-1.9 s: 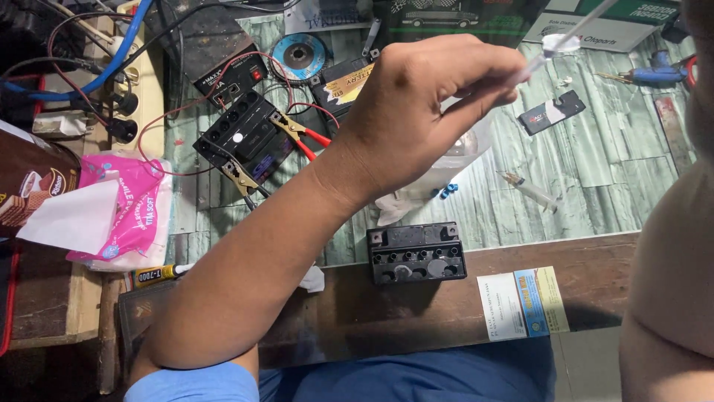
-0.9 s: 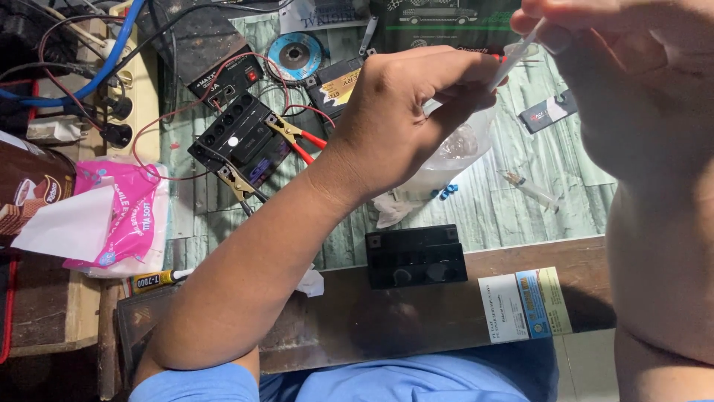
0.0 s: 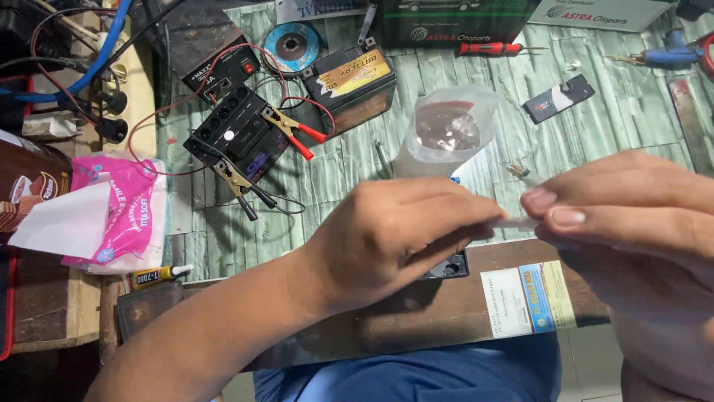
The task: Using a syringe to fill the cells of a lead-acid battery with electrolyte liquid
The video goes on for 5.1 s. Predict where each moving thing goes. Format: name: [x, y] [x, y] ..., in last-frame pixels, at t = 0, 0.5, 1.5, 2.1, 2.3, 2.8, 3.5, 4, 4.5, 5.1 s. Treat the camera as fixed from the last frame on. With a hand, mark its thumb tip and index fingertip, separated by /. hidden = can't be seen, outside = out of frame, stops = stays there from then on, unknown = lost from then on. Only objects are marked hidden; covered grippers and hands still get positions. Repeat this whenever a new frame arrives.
thin clear syringe with white plunger: [504, 222] [479, 243] [464, 247] [466, 250] [466, 250] [467, 250] [471, 250] [489, 247] [520, 219] [589, 21]
left hand: [481, 234]/[500, 212] [465, 253]/[476, 239] [447, 255]/[462, 243] [451, 254]/[459, 245] [451, 255]/[460, 244] [449, 253]/[457, 244] [446, 261]/[458, 245] [458, 258]/[466, 227] [471, 165]/[488, 123] [473, 52]/[437, 81]
right hand: [540, 227]/[551, 219] [499, 242]/[506, 228] [480, 260]/[477, 248] [499, 264]/[502, 242] [515, 259]/[511, 244] [541, 250]/[540, 242] [474, 283]/[543, 223] [483, 266]/[586, 210] [507, 244]/[652, 154] [571, 19]/outside

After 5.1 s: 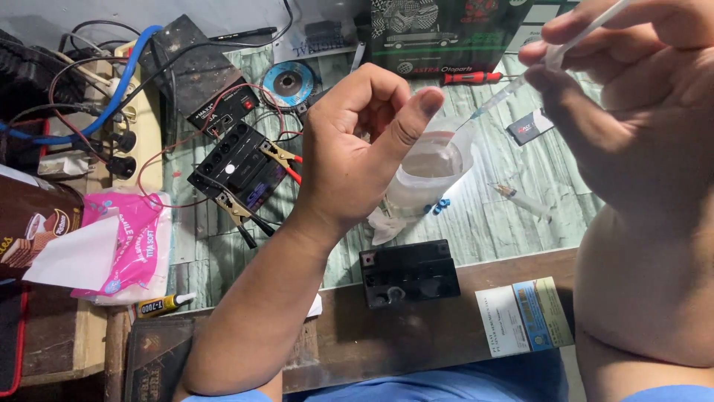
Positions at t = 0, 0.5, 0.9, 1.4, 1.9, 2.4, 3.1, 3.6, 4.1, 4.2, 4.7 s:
thin clear syringe with white plunger: [540, 67] [500, 89] [490, 95] [474, 108] [460, 128] [509, 261] [477, 269] [476, 270] [467, 270] [460, 270] [451, 269]
left hand: [434, 103]/[408, 125] [438, 105]/[418, 128] [438, 106]/[421, 127] [443, 113]/[423, 132] [472, 145]/[469, 103] [501, 269]/[520, 197] [467, 281]/[513, 220] [472, 285]/[512, 229] [467, 282]/[509, 233] [466, 282]/[503, 229] [452, 277]/[496, 229]
right hand: [526, 65]/[583, 37] [488, 92]/outside [482, 88]/[541, 35] [476, 91]/[508, 58] [458, 125]/[491, 111] [565, 274]/[567, 264] [490, 272]/[501, 260] [493, 273]/[500, 263] [483, 275]/[485, 268] [479, 278]/[477, 269] [462, 272]/[464, 273]

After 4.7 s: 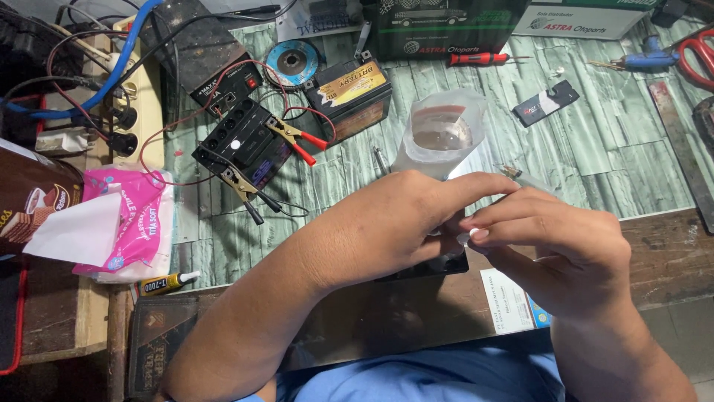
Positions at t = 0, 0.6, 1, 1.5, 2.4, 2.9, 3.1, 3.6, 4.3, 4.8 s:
thin clear syringe with white plunger: [464, 238] [462, 235] [462, 236] [463, 236] [466, 232] [470, 227] [486, 220] [516, 142] [474, 116] [514, 160]
left hand: [464, 246]/[511, 196] [450, 238]/[501, 197] [451, 238]/[483, 207] [447, 238]/[474, 210] [448, 240]/[468, 223] [460, 245]/[476, 211] [473, 243]/[503, 197] [503, 164]/[511, 99] [483, 128]/[476, 65] [513, 176]/[535, 118]
right hand: [475, 240]/[478, 241] [480, 242]/[490, 234] [485, 237]/[512, 229] [494, 233]/[537, 234] [522, 215]/[552, 219] [467, 241]/[533, 179] [476, 238]/[572, 185] [495, 132]/[582, 116] [479, 100]/[501, 98] [523, 151]/[590, 163]

